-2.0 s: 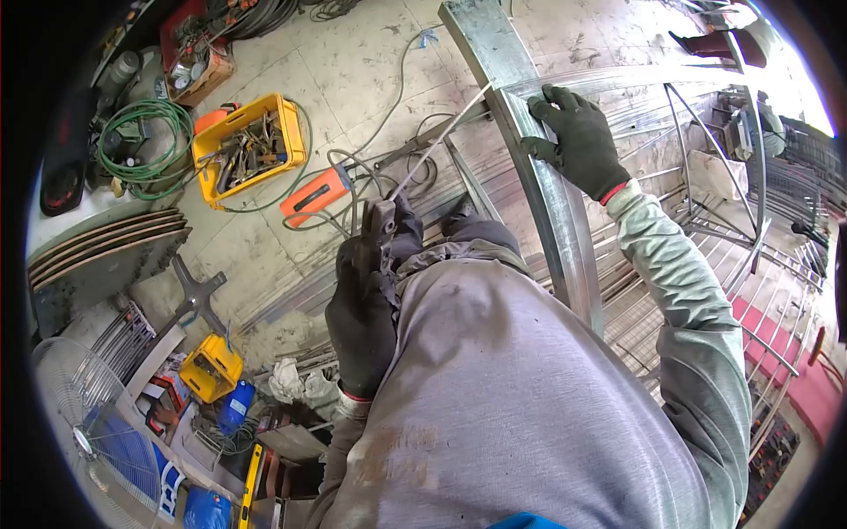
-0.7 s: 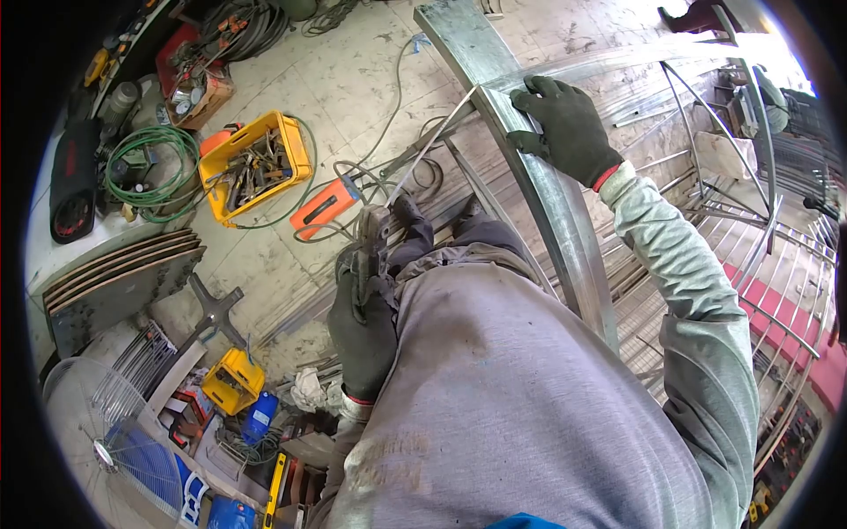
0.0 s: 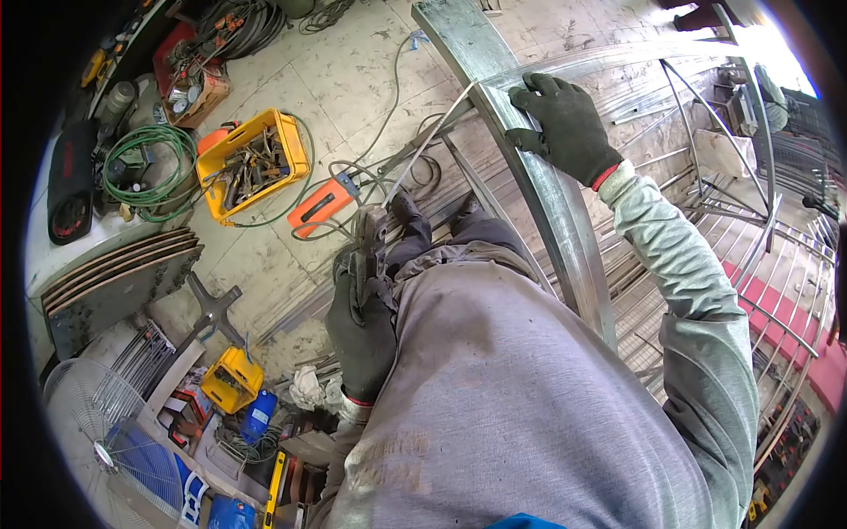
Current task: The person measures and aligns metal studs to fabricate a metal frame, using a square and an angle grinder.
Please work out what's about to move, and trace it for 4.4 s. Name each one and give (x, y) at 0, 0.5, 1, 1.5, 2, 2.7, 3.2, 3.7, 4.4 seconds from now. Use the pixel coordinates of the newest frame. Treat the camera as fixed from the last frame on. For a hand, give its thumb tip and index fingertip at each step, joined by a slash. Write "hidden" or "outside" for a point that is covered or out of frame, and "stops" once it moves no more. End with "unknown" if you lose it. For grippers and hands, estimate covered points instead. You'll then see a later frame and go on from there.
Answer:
left hand: (365, 280)/(354, 253) (365, 281)/(353, 254) (366, 286)/(350, 254) (367, 283)/(350, 251) (370, 285)/(355, 254) (364, 289)/(355, 258) (373, 285)/(364, 263) (371, 283)/(355, 255) (367, 290)/(367, 271)

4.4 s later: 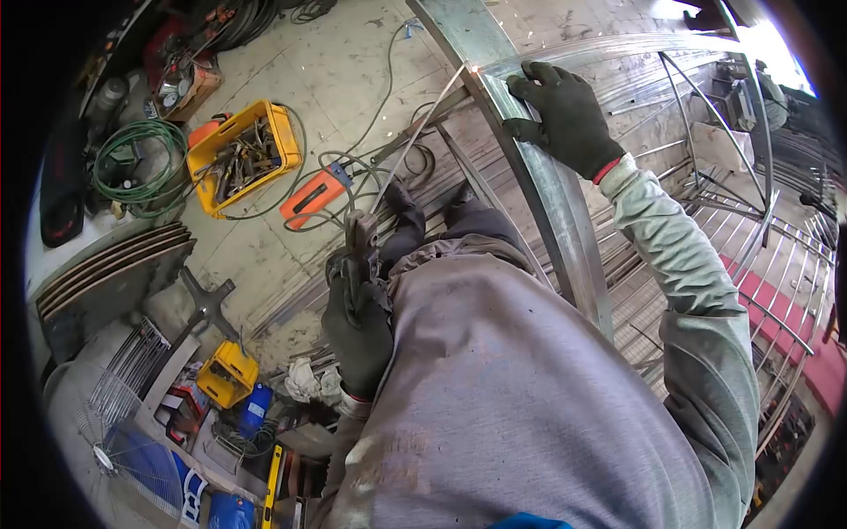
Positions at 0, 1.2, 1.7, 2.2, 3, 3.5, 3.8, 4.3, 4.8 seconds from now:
welding electrode holder with rod: (357, 250) (257, 128) outside (517, 24) hidden hidden hidden hidden hidden
left hand: (360, 287)/(359, 266) (301, 140)/(292, 123) outside (515, 44)/(500, 26) (621, 75)/(613, 36) (605, 60)/(615, 30) (611, 64)/(622, 33) (613, 65)/(607, 39) (614, 64)/(614, 44)
right hand: (512, 123)/(517, 81) (516, 123)/(530, 83) (556, 253)/(593, 218) (559, 250)/(591, 221) (577, 330)/(605, 301) (580, 329)/(600, 307) (579, 326)/(600, 304) (581, 326)/(596, 308) (589, 322)/(610, 310)

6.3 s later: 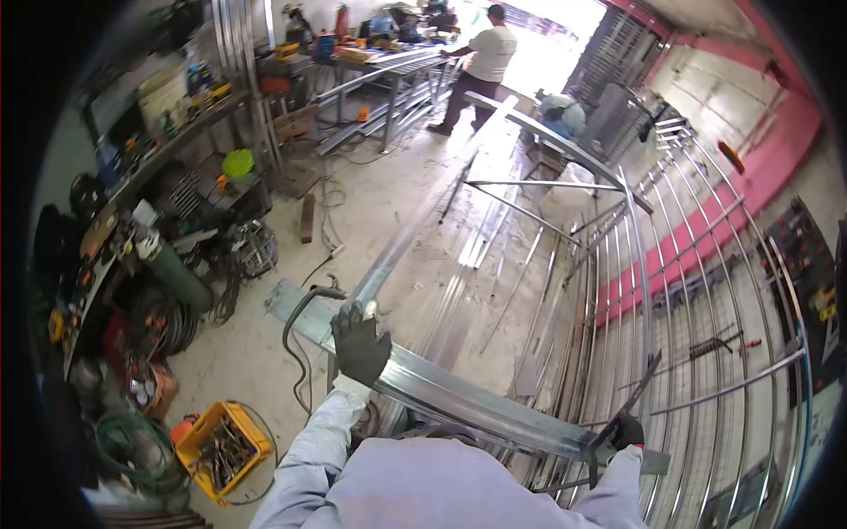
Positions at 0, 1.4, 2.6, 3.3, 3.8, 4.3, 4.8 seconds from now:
black framing square: (617, 423) (405, 295) (382, 307) (381, 305) (385, 304) (390, 293) (393, 289)
left hand: (386, 335)/(369, 305) (336, 338)/(323, 319) (337, 350)/(323, 345) (402, 393)/(395, 363) (407, 391)/(407, 366) (416, 386)/(410, 360) (399, 349)/(390, 319)
right hand: (621, 412)/(616, 418) (421, 267)/(415, 274) (394, 301)/(388, 288) (397, 291)/(390, 290) (398, 294)/(391, 290) (394, 294)/(394, 288) (398, 288)/(394, 287)

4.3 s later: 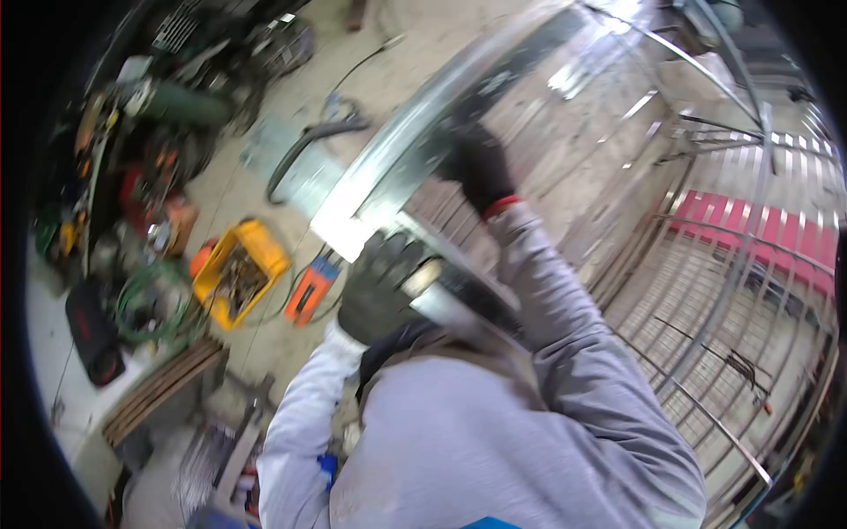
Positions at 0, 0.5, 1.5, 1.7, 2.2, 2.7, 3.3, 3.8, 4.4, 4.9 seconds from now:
black framing square: (430, 148) (438, 143) (638, 364) (624, 373) (621, 370) (682, 378) hidden hidden (629, 359) (624, 354)
left hand: (436, 307)/(438, 264) (421, 257)/(413, 215) (416, 230)/(417, 193) (418, 229)/(419, 193) (420, 228)/(417, 190) (459, 286)/(453, 274) (452, 276)/(450, 271) (453, 278)/(446, 279) (465, 288)/(459, 282) (449, 291)/(455, 272)
right hand: (442, 140)/(444, 130) (450, 133)/(445, 128) (649, 339)/(643, 339) (644, 358)/(631, 359) (640, 360)/(633, 358) (653, 167)/(660, 149) (486, 13)/(502, 31) (485, 36)/(491, 18) (669, 345)/(675, 349) (659, 347)/(650, 345)

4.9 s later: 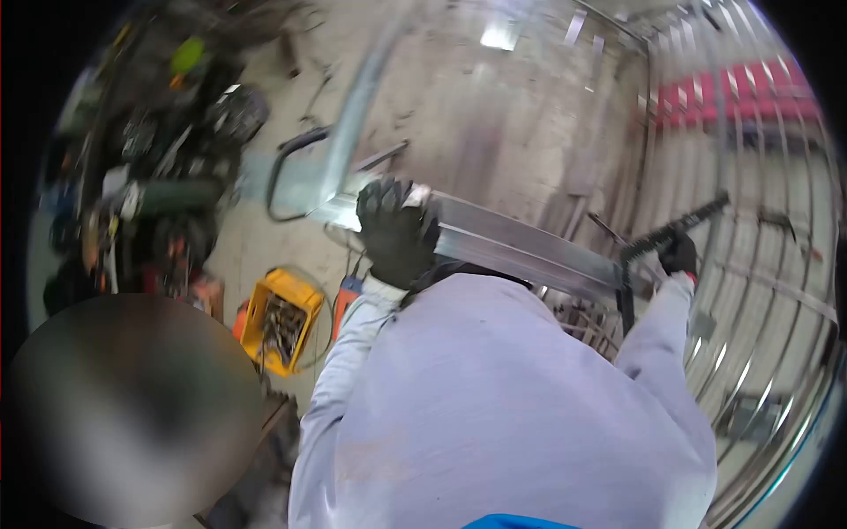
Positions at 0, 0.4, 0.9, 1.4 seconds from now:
black framing square: (651, 242) (548, 132) (386, 123) (369, 134)
left hand: (430, 210)/(424, 189) (311, 204)/(287, 221) (327, 200)/(314, 208) (330, 201)/(316, 206)
right hand: (680, 219)/(671, 221) (585, 68)/(570, 68) (420, 66)/(416, 76) (400, 113)/(395, 84)

